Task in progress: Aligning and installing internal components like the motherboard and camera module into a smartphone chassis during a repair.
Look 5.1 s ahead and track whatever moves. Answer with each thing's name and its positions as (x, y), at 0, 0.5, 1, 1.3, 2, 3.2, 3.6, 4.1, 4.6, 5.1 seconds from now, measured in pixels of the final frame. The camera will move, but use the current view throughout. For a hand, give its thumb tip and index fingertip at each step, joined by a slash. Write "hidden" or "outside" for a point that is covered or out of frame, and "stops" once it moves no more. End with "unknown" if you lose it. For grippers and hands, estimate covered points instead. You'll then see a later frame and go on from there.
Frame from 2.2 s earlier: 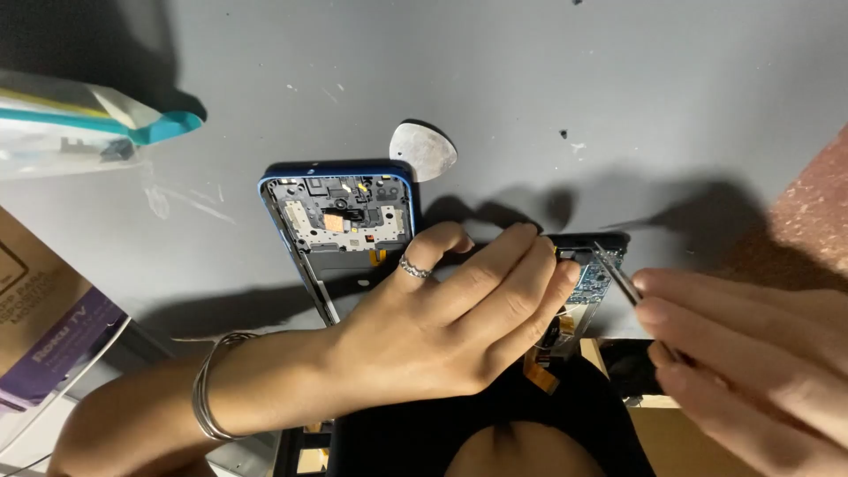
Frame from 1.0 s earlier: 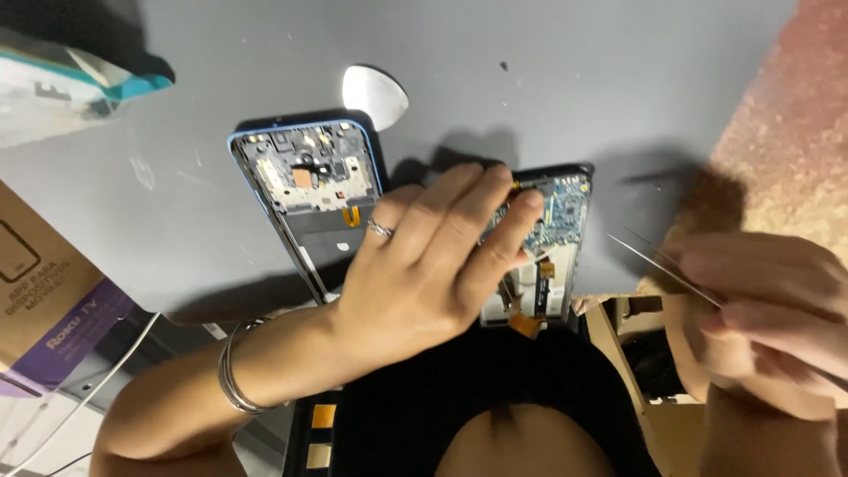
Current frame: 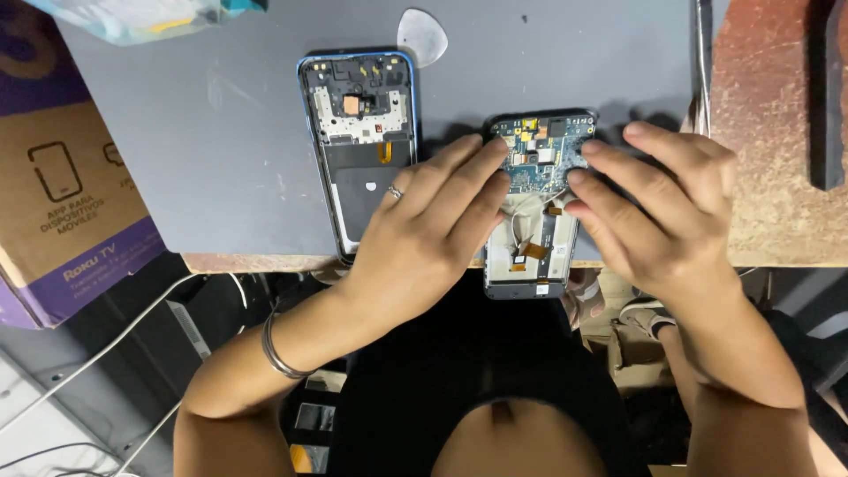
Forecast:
small camera module: (354, 103) (354, 103) (354, 103) (354, 103) (354, 103) hidden hidden (538, 150) (552, 147) (563, 145)
black phone chassis with silver interior: (534, 209) (535, 190) (535, 184) (537, 182) (543, 189) (531, 214) (538, 206) (549, 200) (565, 195) (565, 197)
left hand: (498, 203)/(501, 180) (504, 169)/(498, 175) (504, 171)/(499, 172) (502, 171)/(502, 168) (495, 183)/(536, 142) (340, 124)/(338, 87) (364, 98)/(354, 93) (530, 167)/(530, 164) (584, 124)/(564, 135) (566, 117)/(561, 120)
right hand: (567, 201)/(577, 172) (570, 195)/(576, 167) (575, 193)/(576, 168) (575, 192)/(577, 168) (578, 187)/(579, 163) (528, 301)/(560, 258) (537, 298)/(565, 254) (549, 300)/(575, 252) (558, 307)/(577, 254) (557, 305)/(577, 256)

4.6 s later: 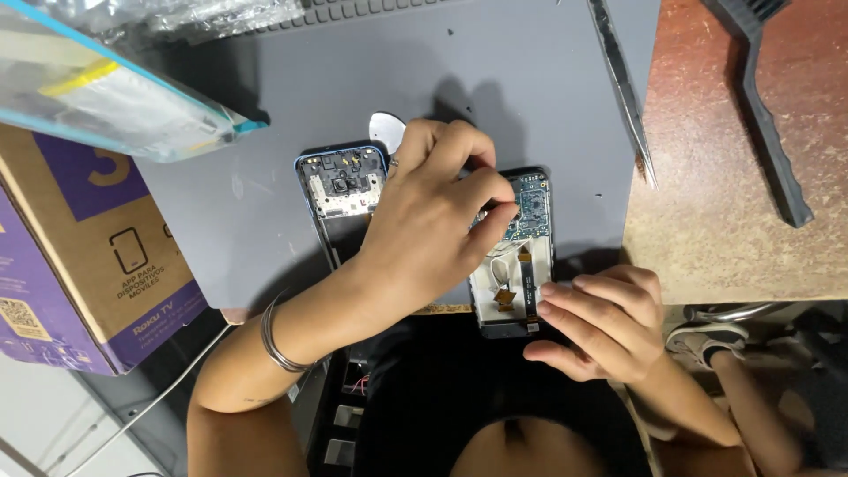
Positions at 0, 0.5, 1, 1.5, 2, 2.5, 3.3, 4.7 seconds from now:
small camera module: (495, 214) (513, 207) (513, 208) (514, 209) (497, 243) (480, 279) (495, 336) (519, 216)
left hand: (514, 195)/(496, 206) (502, 188)/(490, 195) (486, 208)/(512, 213) (513, 208)/(505, 206) (475, 204)/(499, 216) (464, 269)/(477, 268) (465, 341)/(465, 334) (407, 322)/(406, 316)
right hand: (527, 353)/(541, 303) (526, 352)/(542, 304) (527, 348)/(540, 302) (527, 347)/(540, 303) (525, 346)/(538, 301) (522, 337)/(539, 301) (492, 341)/(511, 327) (493, 217)/(523, 230)

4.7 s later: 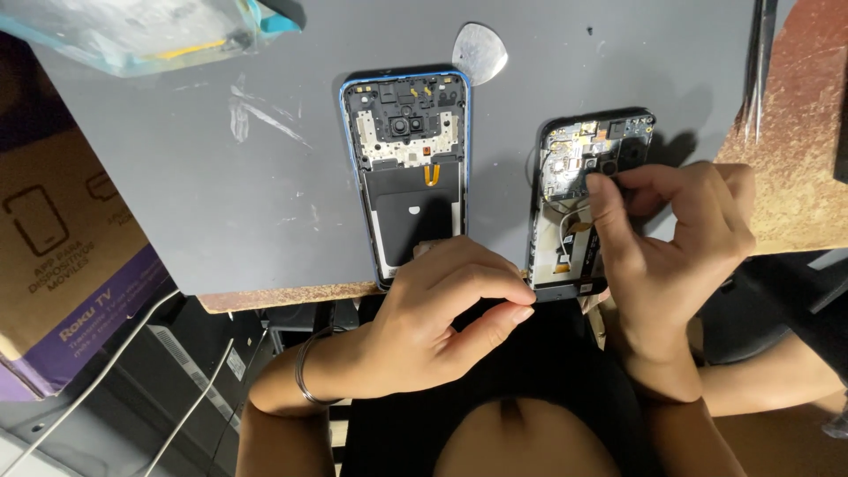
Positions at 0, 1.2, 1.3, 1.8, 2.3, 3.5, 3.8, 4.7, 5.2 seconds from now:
blue phone motherboard: (590, 159) (605, 152) (606, 153) (580, 159) (555, 232) (526, 235) (545, 256) (613, 275) (632, 295)
small camera module: (607, 170) (688, 144) (688, 144) (688, 144) (688, 144) (690, 258) (679, 288) (617, 313) (624, 319)
black phone chassis with silver interior: (580, 209) (606, 212) (612, 211) (582, 209) (582, 193) stops
left hand: (526, 302)/(526, 295) (598, 181)/(611, 176) (605, 179)/(617, 171) (632, 212)/(643, 189) (561, 242)/(549, 235) (519, 309)/(539, 227) (529, 306)/(552, 239) (603, 335)/(623, 293) (601, 329)/(615, 313)
right hand: (594, 170)/(622, 186) (680, 183)/(707, 161) (650, 223)/(686, 188) (598, 247)/(642, 213) (682, 161)/(717, 135) (678, 255)/(706, 265) (663, 301)/(696, 293) (658, 335)/(635, 318) (646, 342)/(645, 331)

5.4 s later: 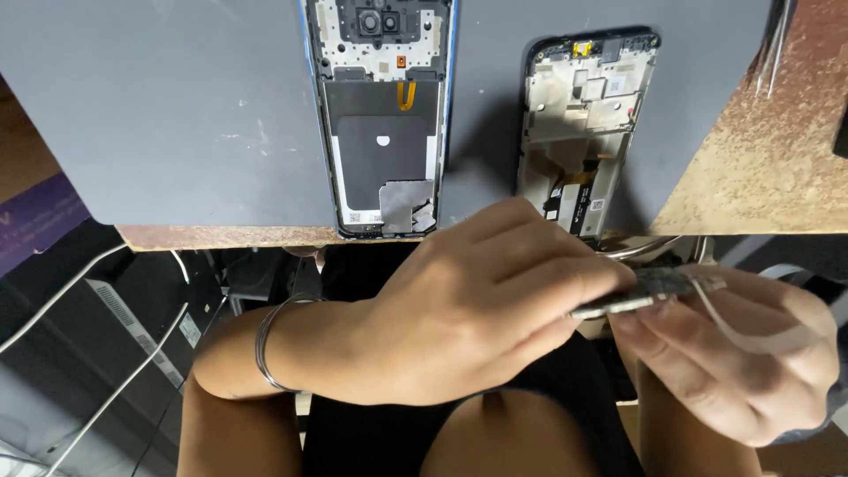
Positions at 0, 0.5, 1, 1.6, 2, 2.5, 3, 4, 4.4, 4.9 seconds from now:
blue phone motherboard: (643, 291) (660, 304) (658, 292) (655, 283) (651, 279) (701, 281) hidden hidden hidden hidden
left hand: (598, 298)/(612, 275) (609, 296)/(628, 277) (609, 283)/(627, 270) (602, 287)/(625, 263) (598, 285)/(621, 260) (660, 301)/(690, 279) unknown
right hand: (628, 310)/(634, 324) (642, 364)/(654, 350) (624, 341)/(650, 327) (620, 331)/(662, 316) (610, 320)/(651, 313) (666, 305)/(702, 330) unknown

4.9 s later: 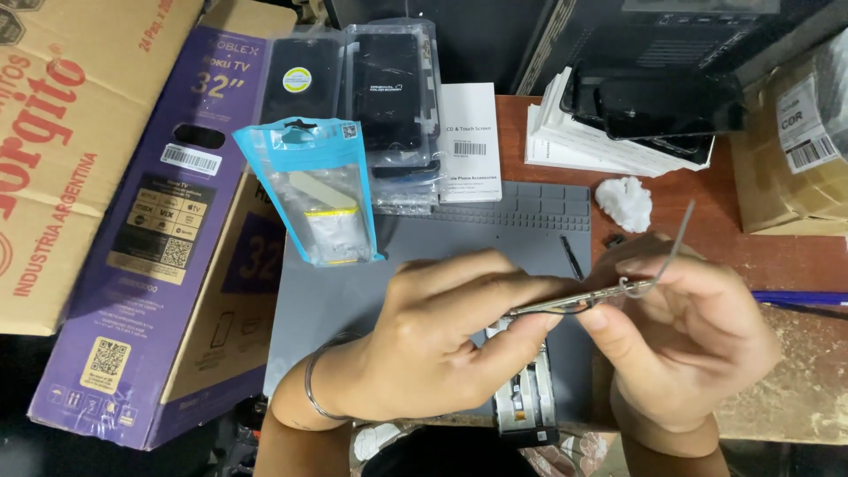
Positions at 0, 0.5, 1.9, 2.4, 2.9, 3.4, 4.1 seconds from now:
blue phone motherboard: (580, 298) (564, 264) (565, 237) (554, 224) (510, 174) (492, 188) (489, 172)
left hand: (548, 309)/(566, 280) (545, 279)/(536, 274) (558, 261)/(548, 261) (551, 253)/(520, 270) (511, 191)/(484, 199) (477, 202)/(464, 209) (475, 188)/(458, 203)
right hand: (585, 304)/(634, 264) (599, 282)/(630, 240) (599, 261)/(634, 207) (575, 240)/(569, 239) (517, 189)/(525, 191) (494, 220)/(503, 211) (493, 202)/(499, 197)

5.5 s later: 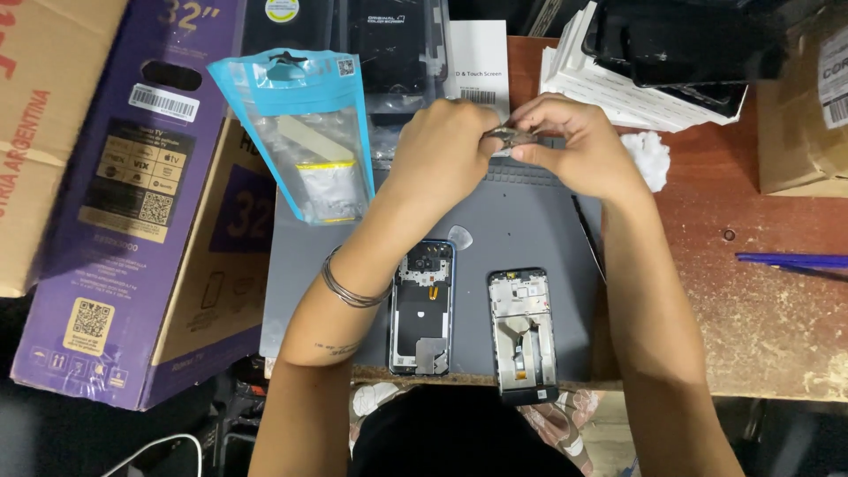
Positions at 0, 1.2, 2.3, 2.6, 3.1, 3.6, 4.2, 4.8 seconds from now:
blue phone motherboard: (510, 136) (520, 152) (516, 147) (516, 139) (575, 184) (581, 186) (596, 195) (594, 208)
small camera module: hidden hidden hidden hidden (567, 216) (574, 223) (587, 232) hidden
black cleaning brush: hidden (617, 218) (584, 220) (613, 199) hidden hidden (636, 161) (636, 161)
left hand: (492, 139)/(481, 144) (506, 156)/(480, 159) (497, 150)/(488, 138) (500, 144)/(493, 135) (553, 191)/(555, 197) (555, 178)/(526, 216) (578, 205)/(508, 215) (577, 209)/(515, 234)
right hand: (510, 151)/(517, 131) (628, 229)/(626, 217) (582, 212)/(588, 210) (608, 195)/(617, 194) (640, 208)/(630, 191) (582, 200)/(588, 181) (599, 209)/(604, 201) (590, 228)/(592, 204)

